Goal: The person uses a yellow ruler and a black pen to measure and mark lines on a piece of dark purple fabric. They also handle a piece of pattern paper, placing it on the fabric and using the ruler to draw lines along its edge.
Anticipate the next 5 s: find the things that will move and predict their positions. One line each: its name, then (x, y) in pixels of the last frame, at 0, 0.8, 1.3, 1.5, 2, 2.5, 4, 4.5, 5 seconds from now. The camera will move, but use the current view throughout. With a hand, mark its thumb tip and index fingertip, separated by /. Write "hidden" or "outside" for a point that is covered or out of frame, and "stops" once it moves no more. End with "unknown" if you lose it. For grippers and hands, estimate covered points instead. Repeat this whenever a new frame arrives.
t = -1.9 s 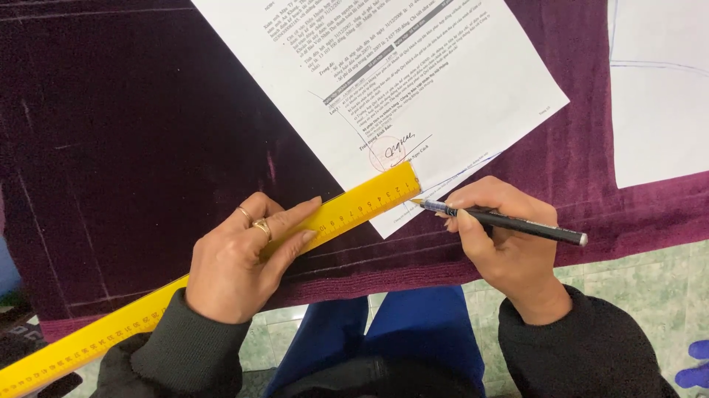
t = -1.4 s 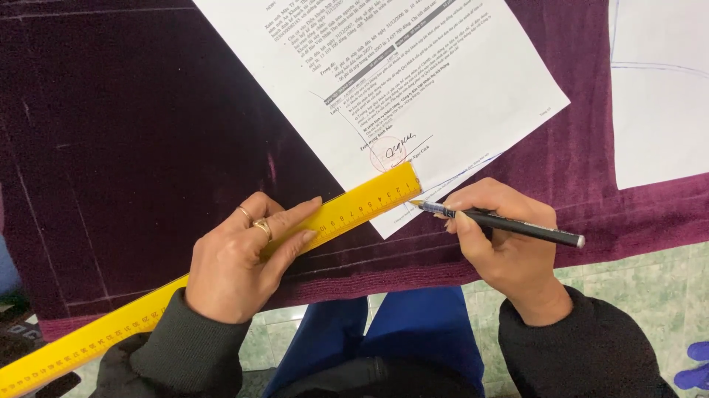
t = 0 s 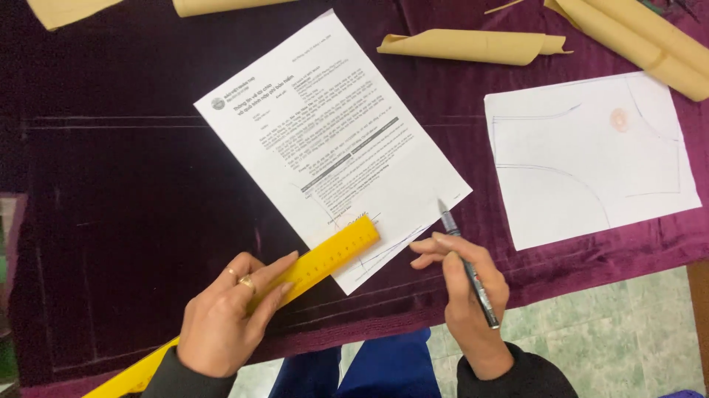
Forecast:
yellow ruler: (191, 345) (216, 321) (225, 318) stops
black pen: (469, 265) (488, 220) (480, 251) stops
right hand: (451, 258)/(436, 238) (458, 219)/(455, 198) (460, 234)/(442, 228) (458, 234)/(445, 230) (454, 236)/(449, 234) stops

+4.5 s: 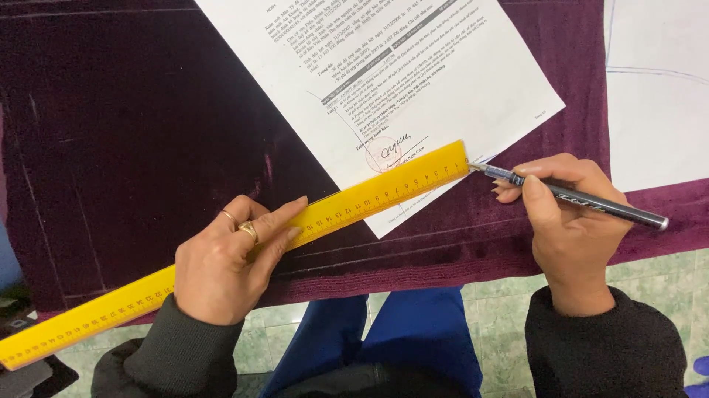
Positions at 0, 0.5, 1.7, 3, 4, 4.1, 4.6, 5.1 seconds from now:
yellow ruler: (234, 258) (235, 258) (244, 264) (235, 265) (252, 261) stops
right hand: (528, 171)/(528, 175) (531, 171)/(526, 172) (529, 179)/(520, 177) (532, 177)/(522, 175) (528, 181)/(516, 178) (526, 179)/(513, 180) (521, 180)/(507, 180) (519, 179)/(504, 179)

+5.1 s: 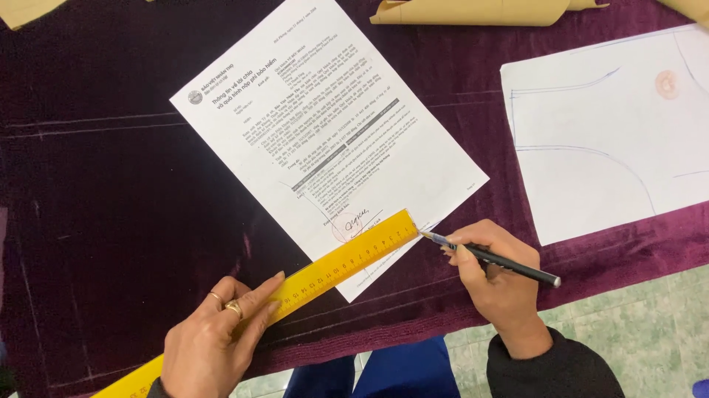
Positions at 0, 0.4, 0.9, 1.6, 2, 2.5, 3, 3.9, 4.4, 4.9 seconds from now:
yellow ruler: (233, 335) (228, 340) outside outside outside outside outside hidden hidden hidden
black pen: (491, 258) (504, 260) (501, 312) outside outside outside outside (453, 173) (444, 249) (416, 249)
white printed letter sheet: (329, 137) (329, 137) (329, 137) (329, 137) (339, 148) (321, 155) (342, 246) (368, 167) stops
small curled tan pattern piece: (476, 11) (476, 11) (476, 11) (476, 11) (476, 11) (476, 11) (476, 11) (344, 211) (383, 293) (389, 304)
left hand: (271, 306)/(279, 273) (272, 308)/(278, 274) outside (297, 243)/(258, 232) (296, 236)/(258, 231) (279, 234)/(280, 235) (231, 148)/(249, 159) (389, 213)/(344, 177) (341, 286)/(331, 322) (362, 294)/(348, 253)
right hand: (459, 242)/(448, 242) (470, 246)/(461, 251) (464, 303)/(437, 278) outside outside outside (650, 5)/outside (433, 210)/(419, 199) (409, 276)/(391, 279) (390, 292)/(352, 270)

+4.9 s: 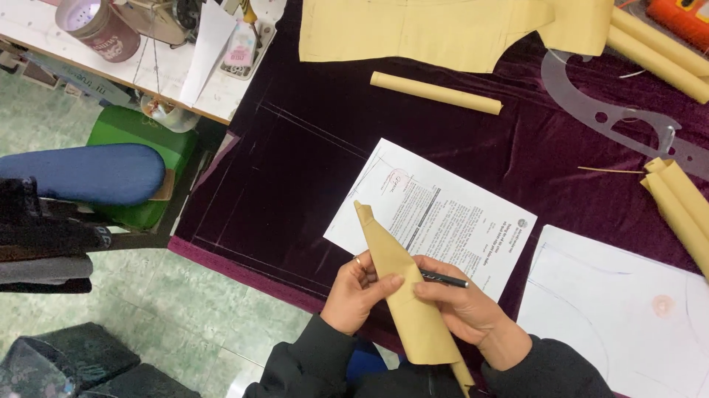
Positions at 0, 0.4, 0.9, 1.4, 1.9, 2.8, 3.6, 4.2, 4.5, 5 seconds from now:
black pen: (438, 277) (450, 266) (488, 268) (571, 230) (443, 285) (436, 295) (462, 289) (482, 284) (489, 263) (395, 157)
small curled tan pattern piece: (409, 294) (397, 287) (394, 268) (423, 196) (424, 219) (425, 226) (430, 230) (429, 235) (429, 230) (413, 212)
left hand: (401, 279)/(403, 259) (370, 260)/(372, 241) (352, 237)/(337, 230) (371, 214)/(361, 190) (376, 186)/(399, 174) (383, 183)/(391, 180) (387, 166)/(399, 170) (400, 231)/(408, 201) (401, 231)/(407, 201) (396, 228)/(408, 202)
right hand: (414, 287)/(398, 270) (434, 282)/(437, 270) (451, 279)/(457, 271) (528, 226)/(533, 223) (436, 283)/(434, 286) (435, 296)/(421, 286) (431, 295)/(446, 276) (445, 284)/(472, 269) (453, 265)/(478, 251) (378, 171)/(382, 155)

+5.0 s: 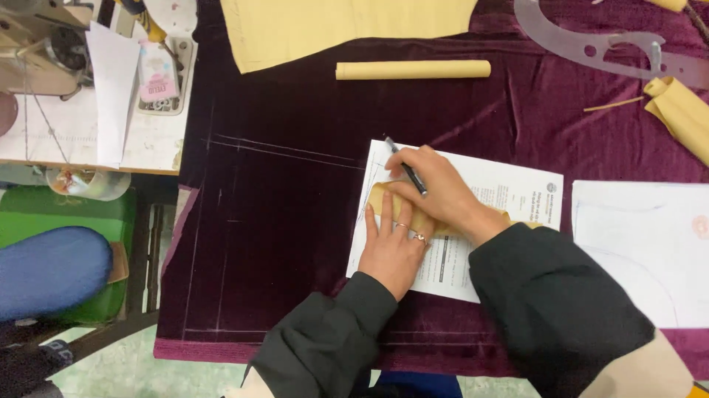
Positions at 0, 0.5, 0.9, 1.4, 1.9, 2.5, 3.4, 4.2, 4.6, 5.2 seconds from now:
yellow ruler: hidden hidden hidden outside outside outside outside (646, 292) (594, 275) (542, 261)
black pen: (407, 167) (397, 158) (424, 153) (493, 235) (511, 274) (510, 297) outside (669, 289) (590, 251) (548, 242)
small curled tan pattern piece: (445, 223) (424, 215) (438, 213) (457, 223) (455, 229) (458, 234) (464, 234) (471, 239) (466, 239) (463, 237)
left hand: (426, 244)/(430, 211) (421, 241)/(429, 213) (420, 237)/(432, 210) (421, 239)/(437, 212) (439, 243)/(442, 210) (457, 262)/(447, 205) (467, 295)/(457, 204) (463, 292)/(459, 206) (461, 288)/(456, 213) (477, 313)/(505, 290)
right hand: (390, 189)/(390, 168) (381, 173)/(380, 161) (405, 168)/(403, 155) (470, 259)/(475, 233) (494, 288)/(491, 275) (499, 302)/(491, 299) outside (657, 322)/(632, 292) (577, 285)/(570, 255) (530, 273)/(533, 252)

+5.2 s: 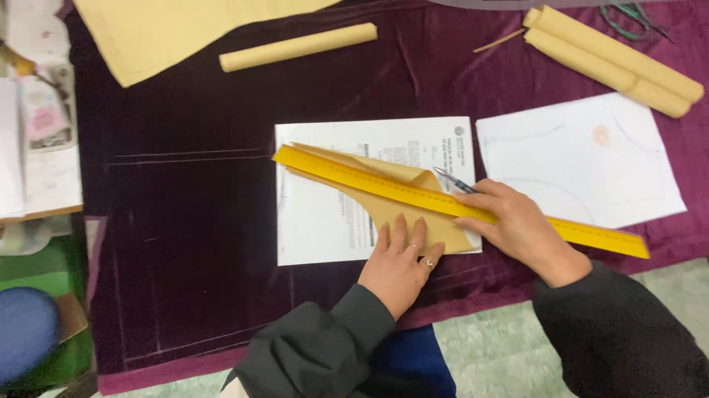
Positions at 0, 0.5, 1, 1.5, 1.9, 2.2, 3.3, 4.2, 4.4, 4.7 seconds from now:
yellow ruler: (456, 207) (438, 210) (432, 210) stops
black pen: (468, 188) (471, 206) (478, 237) (476, 255) (493, 156) (404, 117) (356, 126) (350, 128) stops
left hand: (421, 273)/(442, 243) (427, 266)/(441, 244) (371, 229)/(379, 217) (399, 260)/(395, 253) (406, 259)/(400, 257) (405, 256)/(401, 261) (396, 258)/(390, 270) (395, 249)/(393, 263) (394, 248)/(393, 261) (396, 253)/(393, 268)
right hand: (458, 222)/(459, 201) (452, 233)/(455, 210) (452, 248)/(459, 245) (461, 259)/(459, 261) (463, 180)/(461, 167) (392, 177)/(396, 147) (364, 160)/(368, 157) (357, 158)/(371, 158) stops

